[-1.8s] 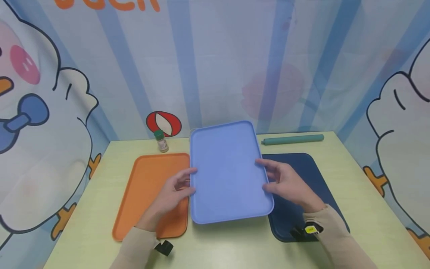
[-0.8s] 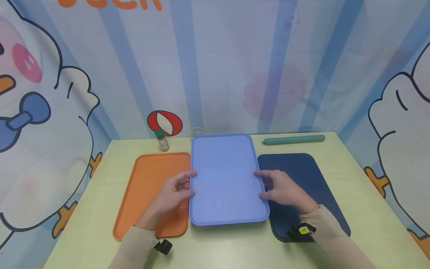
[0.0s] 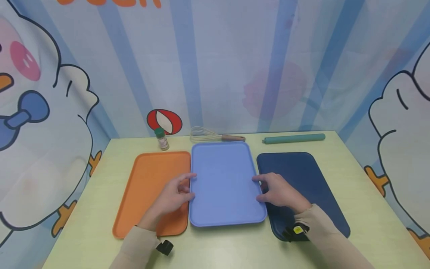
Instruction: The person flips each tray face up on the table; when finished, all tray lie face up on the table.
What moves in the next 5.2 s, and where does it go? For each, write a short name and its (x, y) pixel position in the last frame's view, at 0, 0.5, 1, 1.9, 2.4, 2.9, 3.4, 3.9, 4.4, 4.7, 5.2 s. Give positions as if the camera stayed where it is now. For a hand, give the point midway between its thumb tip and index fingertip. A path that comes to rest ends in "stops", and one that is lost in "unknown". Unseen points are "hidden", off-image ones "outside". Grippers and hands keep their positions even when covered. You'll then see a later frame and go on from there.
left hand: (197, 180) (198, 181) (199, 179) (202, 179) (204, 182) (206, 184) (214, 184) (237, 187) (256, 185) (265, 179) (270, 177)
right hand: (251, 184) (251, 186) (251, 187) (252, 187) (253, 187) (253, 187) (254, 184) (272, 181) (291, 180) (301, 181) (313, 186)

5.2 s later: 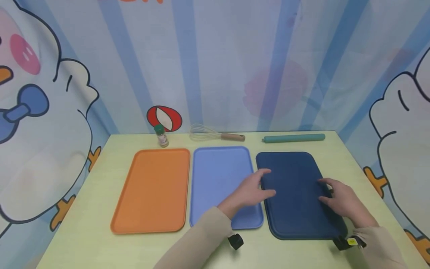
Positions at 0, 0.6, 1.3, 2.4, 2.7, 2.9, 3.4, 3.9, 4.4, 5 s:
dark navy tray: (300, 193) (300, 193) (299, 193) (300, 190) (299, 189) (299, 189) (298, 186) (298, 184) (299, 184) (299, 180)
left hand: (268, 176) (277, 178) (281, 183) (272, 169) (270, 168) (269, 166) (270, 163) (273, 161) (275, 158) (277, 156)
right hand: (312, 185) (319, 189) (319, 189) (317, 189) (314, 188) (313, 188) (308, 185) (298, 177) (286, 180) (276, 191)

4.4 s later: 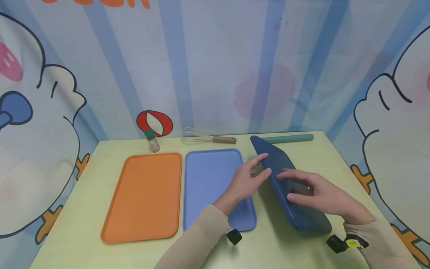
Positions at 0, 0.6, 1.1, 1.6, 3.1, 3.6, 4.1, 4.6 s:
dark navy tray: (290, 184) (289, 181) (286, 179) (282, 177) (287, 185) (287, 186) (282, 183) (284, 176)
left hand: (265, 159) (268, 158) (271, 156) (273, 151) (282, 145) (281, 144) (274, 148) (254, 157)
right hand: (276, 181) (267, 192) (271, 188) (273, 185) (286, 177) (294, 173) (295, 170) (303, 166)

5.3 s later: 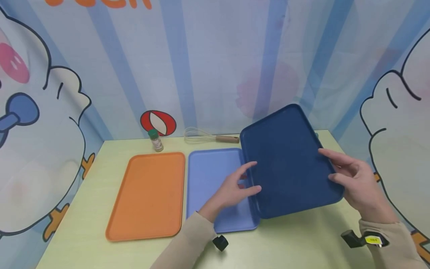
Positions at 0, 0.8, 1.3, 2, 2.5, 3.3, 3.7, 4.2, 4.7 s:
dark navy tray: (289, 164) (287, 165) (286, 173) (288, 179) (290, 181) (291, 183) stops
left hand: (255, 170) (249, 172) (250, 175) (253, 182) (256, 183) (263, 182) (267, 183) (273, 184) (275, 186)
right hand: (314, 161) (313, 164) (310, 168) (309, 178) (311, 180) (312, 181) stops

